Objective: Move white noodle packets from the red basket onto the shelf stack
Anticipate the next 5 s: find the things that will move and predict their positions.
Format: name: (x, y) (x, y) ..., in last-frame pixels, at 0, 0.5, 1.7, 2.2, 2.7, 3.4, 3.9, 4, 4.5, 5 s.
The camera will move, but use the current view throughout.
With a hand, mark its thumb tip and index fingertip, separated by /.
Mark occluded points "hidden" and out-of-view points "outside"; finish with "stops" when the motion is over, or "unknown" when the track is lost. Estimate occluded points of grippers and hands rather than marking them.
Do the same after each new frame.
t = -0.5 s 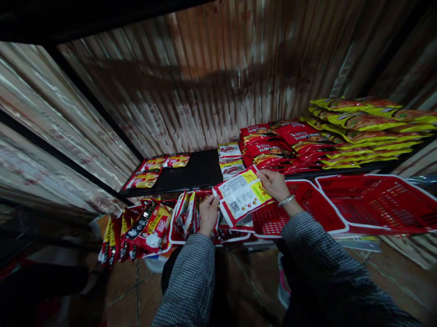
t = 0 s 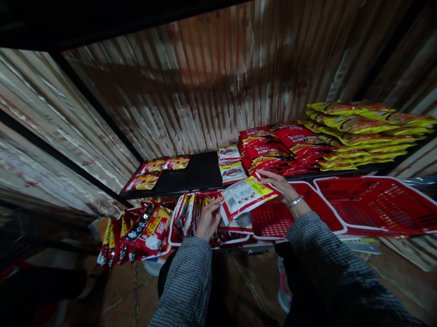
white and yellow noodle packet: (244, 197) (234, 187) (231, 191) (234, 191) (232, 175) (231, 171) stops
white and yellow noodle packet: (240, 221) (240, 221) (240, 221) (240, 221) (240, 221) (240, 221) (240, 221) (240, 221) (240, 221) (237, 211)
left hand: (220, 205)/(222, 199) (223, 200)/(223, 203) (232, 205)/(229, 201) (227, 204)/(224, 202) (226, 185)/(221, 185) (227, 180)/(226, 180) (223, 181)/(221, 180) (224, 180)/(222, 179) (224, 179)/(223, 177) (229, 205)/(227, 197)
right hand: (260, 181)/(255, 172) (255, 177)/(255, 178) (238, 193)/(234, 192) (241, 192)/(238, 191) (239, 179)/(239, 175) (244, 181)/(243, 179) (245, 180)/(246, 179) (245, 180)/(246, 178) (247, 178)/(248, 176) (248, 192)/(253, 194)

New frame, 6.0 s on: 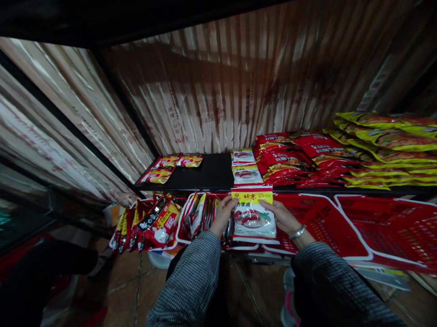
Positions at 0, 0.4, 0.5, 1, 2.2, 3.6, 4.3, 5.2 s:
white and yellow noodle packet: (253, 215) (255, 216) (254, 215) (260, 237) (250, 213) (250, 213) (242, 201) (257, 207)
left hand: (239, 199)/(238, 198) (242, 201)/(244, 201) (249, 208)/(246, 204) (263, 229)/(260, 218) (230, 194)/(232, 201) (230, 195)/(233, 201) (222, 191)/(226, 194) (250, 213)/(248, 207)
right hand: (257, 203)/(255, 201) (259, 201)/(256, 202) (260, 200)/(256, 201) (257, 204)/(256, 206) (261, 205)/(257, 199) (265, 194)/(264, 197) (262, 201)/(260, 201) (276, 186)/(273, 188)

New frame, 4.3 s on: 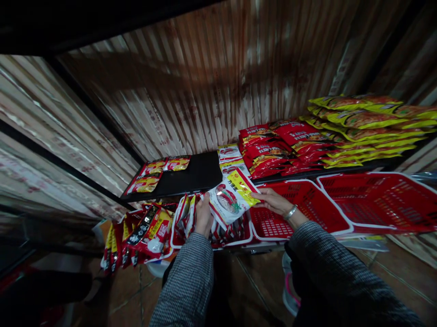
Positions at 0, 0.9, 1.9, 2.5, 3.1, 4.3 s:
white and yellow noodle packet: (232, 197) (249, 200) (248, 202) (250, 201) (248, 195) (246, 192)
left hand: (210, 191)/(214, 194) (238, 209)/(236, 203) (247, 218)/(241, 206) (249, 217)/(243, 204) (248, 209)/(243, 199) (246, 213)/(241, 201)
right hand: (249, 196)/(248, 196) (261, 179)/(258, 180) (256, 190)/(253, 188) (255, 186)/(251, 185) (256, 180)/(253, 179) (253, 180)/(251, 178)

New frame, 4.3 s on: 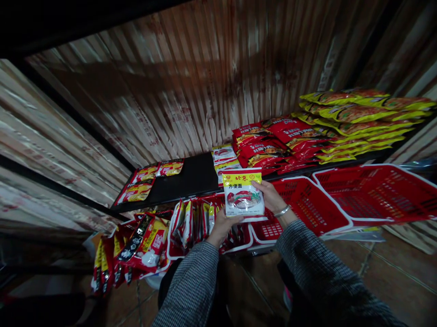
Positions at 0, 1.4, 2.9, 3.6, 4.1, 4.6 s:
white and yellow noodle packet: (244, 194) (228, 194) (223, 188) (226, 189) (239, 196) (237, 194)
left hand: (245, 217)/(239, 205) (229, 204)/(222, 197) (228, 204)/(219, 195) (231, 204)/(222, 194) (240, 210)/(232, 198) (228, 197)/(227, 194)
right hand: (251, 182)/(248, 180) (241, 200)/(236, 195) (238, 205)/(237, 203) (240, 198)/(236, 196) (248, 185)/(244, 185) (248, 186)/(242, 187)

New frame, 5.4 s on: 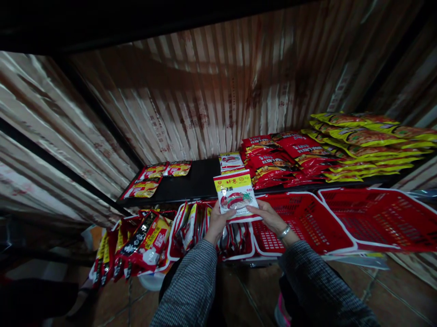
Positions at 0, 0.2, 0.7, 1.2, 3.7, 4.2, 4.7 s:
white and yellow noodle packet: (236, 197) (233, 196) (231, 196) (231, 181) (233, 159) stops
left hand: (238, 212)/(229, 199) (235, 210)/(226, 199) (235, 211)/(224, 198) (233, 194)/(225, 184) (227, 161)/(222, 161) (227, 159)/(226, 161) (222, 166)/(218, 163)
right hand: (247, 210)/(243, 203) (246, 212)/(243, 205) (244, 211)/(243, 207) (245, 192)/(245, 182) unknown

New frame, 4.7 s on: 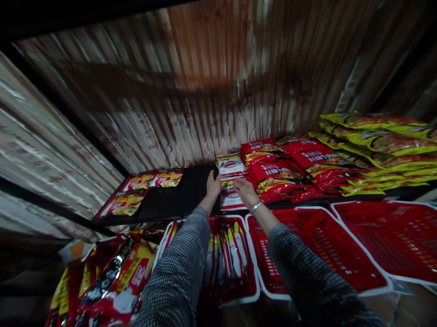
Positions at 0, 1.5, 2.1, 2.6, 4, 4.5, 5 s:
white and yellow noodle packet: hidden hidden (170, 256) (212, 254) (240, 235) (232, 238) (219, 246)
left hand: (219, 173)/(213, 169) (197, 275)/(187, 249) (163, 273)/(165, 266) (188, 263)/(195, 255) (218, 247)/(212, 234) (235, 266)/(226, 242) (203, 250)/(206, 236)

